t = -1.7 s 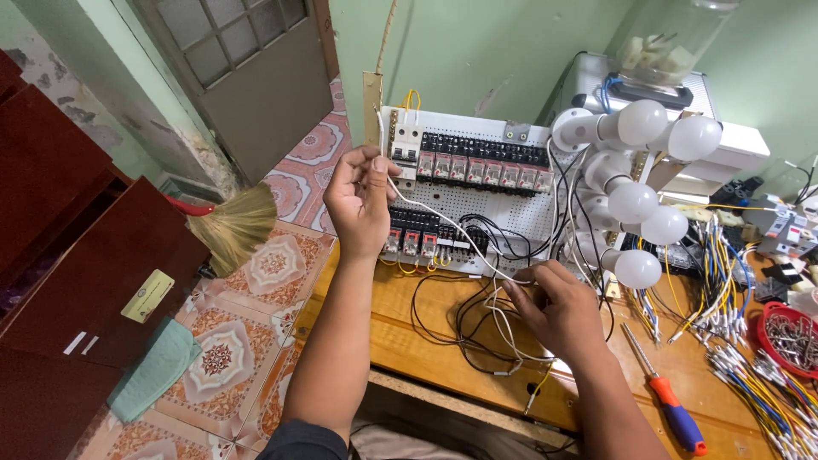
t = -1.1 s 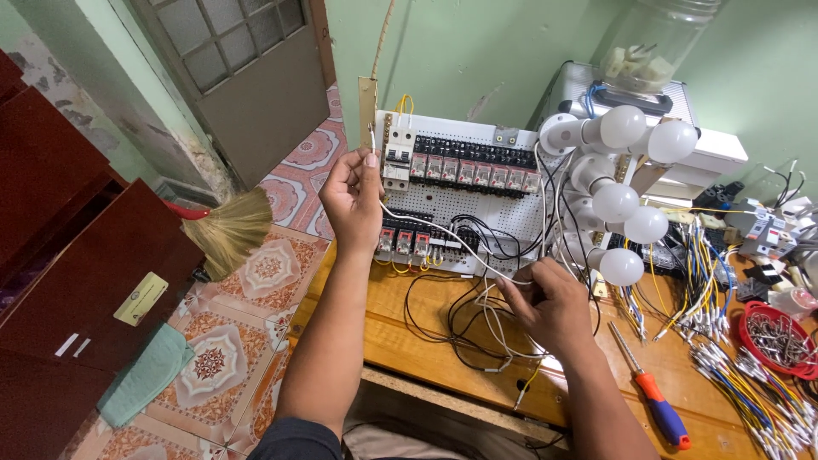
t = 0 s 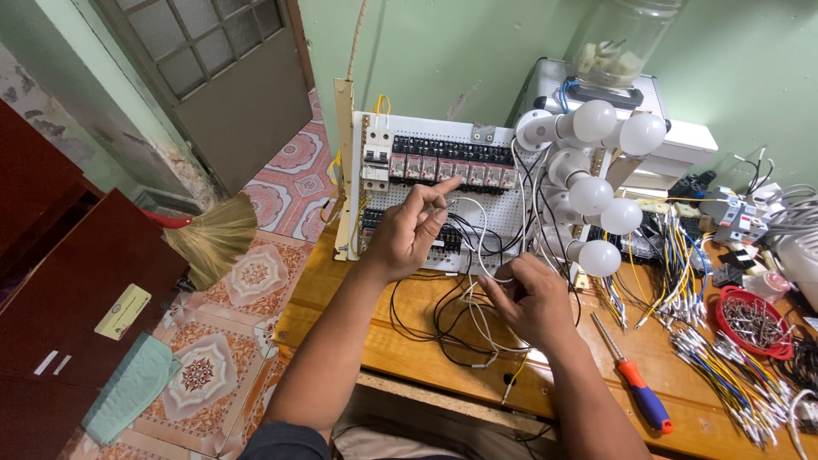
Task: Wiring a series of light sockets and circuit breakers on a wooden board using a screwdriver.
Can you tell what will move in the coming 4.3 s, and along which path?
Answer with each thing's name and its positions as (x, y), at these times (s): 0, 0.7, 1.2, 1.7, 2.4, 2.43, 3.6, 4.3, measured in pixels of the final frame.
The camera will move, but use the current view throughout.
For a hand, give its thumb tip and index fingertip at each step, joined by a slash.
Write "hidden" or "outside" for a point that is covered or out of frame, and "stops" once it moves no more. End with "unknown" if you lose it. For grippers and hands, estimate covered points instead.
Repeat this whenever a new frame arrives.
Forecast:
white wire: (484, 224) (478, 229) (473, 227) (472, 229) (461, 223) (461, 223) (436, 255) (439, 246)
left hand: (440, 213)/(441, 215) (443, 212)/(450, 206) (427, 202)/(439, 200) (421, 197)/(431, 198) (412, 188)/(418, 191) (412, 189)/(418, 192) (385, 226)/(380, 225) (399, 206)/(396, 209)
right hand: (486, 281)/(501, 285) (480, 286)/(491, 283) (480, 287)/(487, 274) (480, 288)/(486, 274) (490, 274)/(495, 254) (490, 274)/(495, 255) (500, 269)/(499, 263) (492, 268)/(492, 264)

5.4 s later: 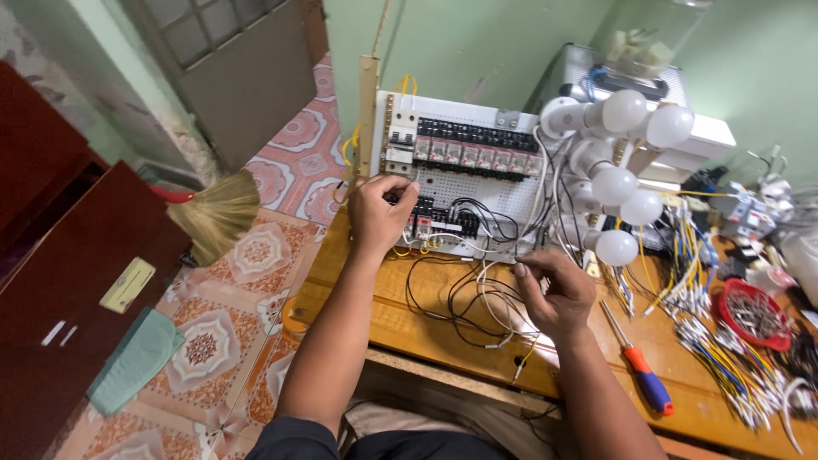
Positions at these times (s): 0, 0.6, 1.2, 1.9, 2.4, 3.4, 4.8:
white wire: (447, 236) (455, 239) (452, 240) (446, 235) (439, 232) hidden (473, 211)
orange and blue screwdriver: (635, 359) (635, 359) (732, 336) (431, 173) (408, 164) (424, 160) (473, 180)
right hand: (518, 261)/(519, 259) (634, 380)/(656, 361) (746, 362)/(780, 358) (437, 193)/(437, 193) (402, 191)/(408, 180) (419, 183)/(406, 167) (485, 197)/(479, 191)

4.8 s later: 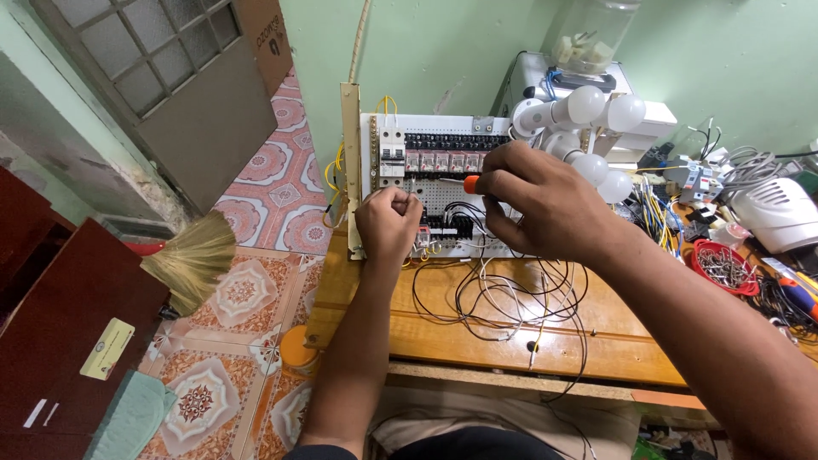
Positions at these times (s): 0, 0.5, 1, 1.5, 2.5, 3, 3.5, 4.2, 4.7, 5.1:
orange and blue screwdriver: (473, 184) (472, 192) (470, 195) (468, 196) (432, 181) (426, 176) (427, 173) (430, 175) (415, 171) (419, 180)
right hand: (486, 198)/(481, 193) (485, 206)/(479, 201) (483, 208)/(478, 204) (481, 209)/(477, 204) (440, 193)/(437, 194) (433, 194)/(434, 192) (427, 194)/(416, 177) (425, 198)/(423, 175) (427, 201)/(416, 179) (423, 199)/(419, 190)

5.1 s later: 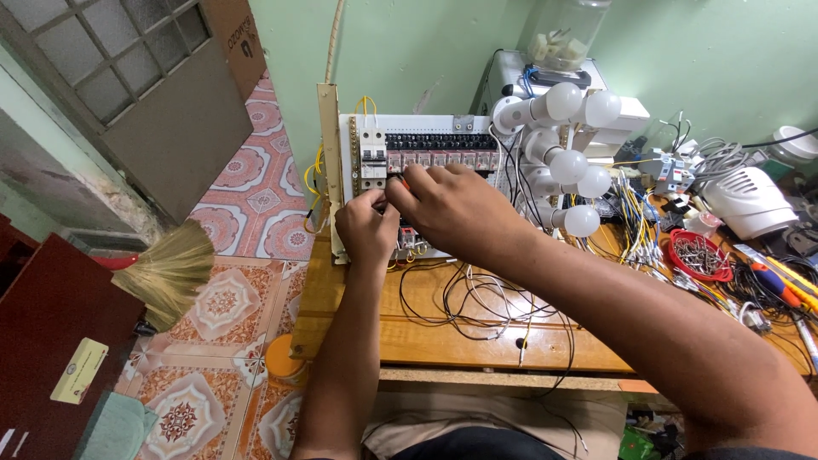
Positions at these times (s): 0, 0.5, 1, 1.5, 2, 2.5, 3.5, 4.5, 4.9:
white wire: hidden hidden (453, 215) (459, 220) (529, 132) (498, 170) (539, 126) (498, 134) (454, 84)
orange and blue screwdriver: (403, 183) (401, 180) (487, 172) (543, 171) (584, 170) (545, 154) (517, 188) (433, 209) (445, 194)
left hand: (391, 200)/(396, 204) (394, 201)/(396, 199) (397, 195)/(394, 200) (398, 196)/(400, 201) (417, 204)/(411, 200) (447, 213)/(415, 214) (409, 203)/(394, 193) (403, 200)/(405, 195) (400, 202)/(405, 193)
right hand: (407, 202)/(403, 193) (405, 205)/(413, 197) (459, 186)/(473, 181) (520, 254)/(531, 252) (562, 183)/(589, 181) (539, 167)/(547, 153) (518, 189)/(511, 171) (424, 222)/(424, 218) (426, 207)/(428, 212)

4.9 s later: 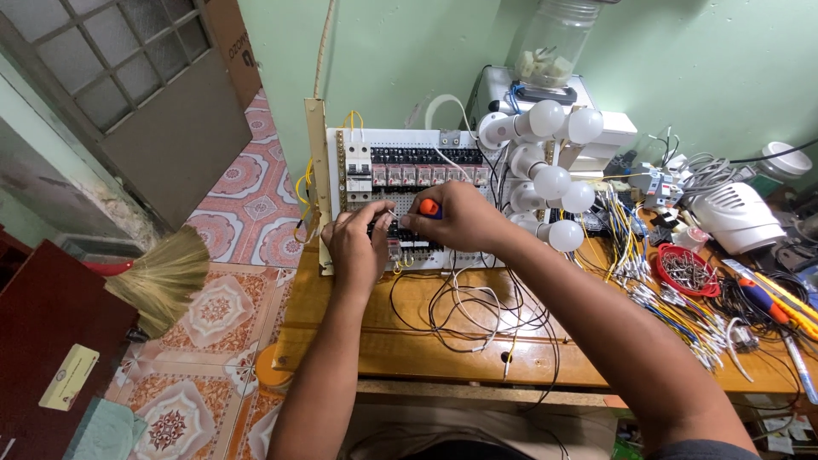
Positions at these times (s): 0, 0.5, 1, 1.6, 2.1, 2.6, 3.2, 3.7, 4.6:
white wire: (437, 102) (430, 99) (443, 95) (434, 97) (438, 102) (429, 104) (451, 118) (478, 138) (467, 119)
orange and blue screwdriver: (428, 208) (420, 214) (411, 210) (412, 219) (408, 219) (408, 222) (408, 227) (432, 233) (423, 214)
left hand: (386, 215)/(391, 206) (382, 213)/(388, 202) (394, 221)/(388, 209) (383, 214)/(381, 216) (396, 226)/(387, 220) stops
right hand: (409, 221)/(412, 226) (431, 222)/(430, 219) (414, 213)/(423, 210) (420, 221)/(418, 217) (423, 217)/(417, 211) (410, 219)/(412, 214) (417, 220)/(417, 211) (439, 233)/(441, 222) (429, 211)/(426, 203)

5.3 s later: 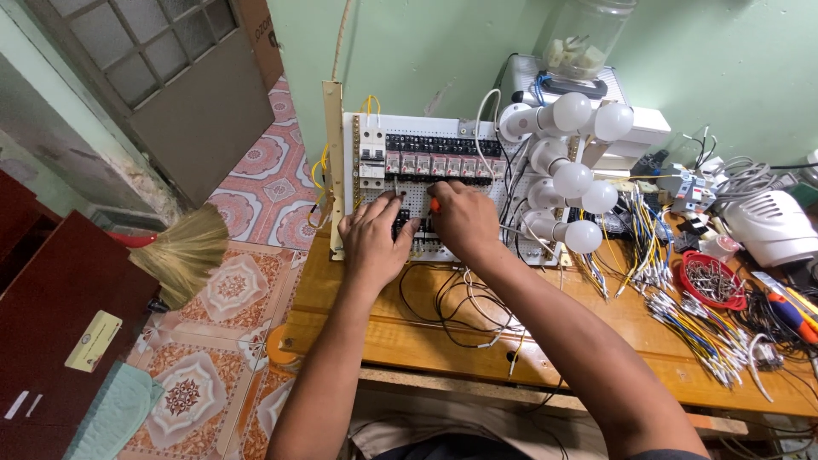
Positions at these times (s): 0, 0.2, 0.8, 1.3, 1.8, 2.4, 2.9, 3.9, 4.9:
white wire: (481, 112) (480, 112) (507, 120) (534, 131) (535, 135) (546, 133) (551, 139) (549, 136) (544, 136)
orange and blue screwdriver: (435, 204) (435, 205) (454, 230) (479, 210) (488, 217) hidden hidden hidden (488, 203)
left hand: (416, 219)/(400, 200) (415, 220)/(401, 199) (414, 219)/(401, 199) (414, 222)/(401, 200) (413, 221)/(401, 200) (415, 221)/(401, 200) (415, 221)/(401, 199) (416, 220)/(400, 203) (464, 235)/(449, 199)
right hand: (435, 204)/(436, 197) (435, 204)/(437, 197) (464, 224)/(460, 211) (494, 214)/(497, 207) (502, 222)/(513, 219) (507, 198)/(519, 196) (506, 202)/(509, 198) (499, 205)/(512, 196) (494, 207)/(507, 200)

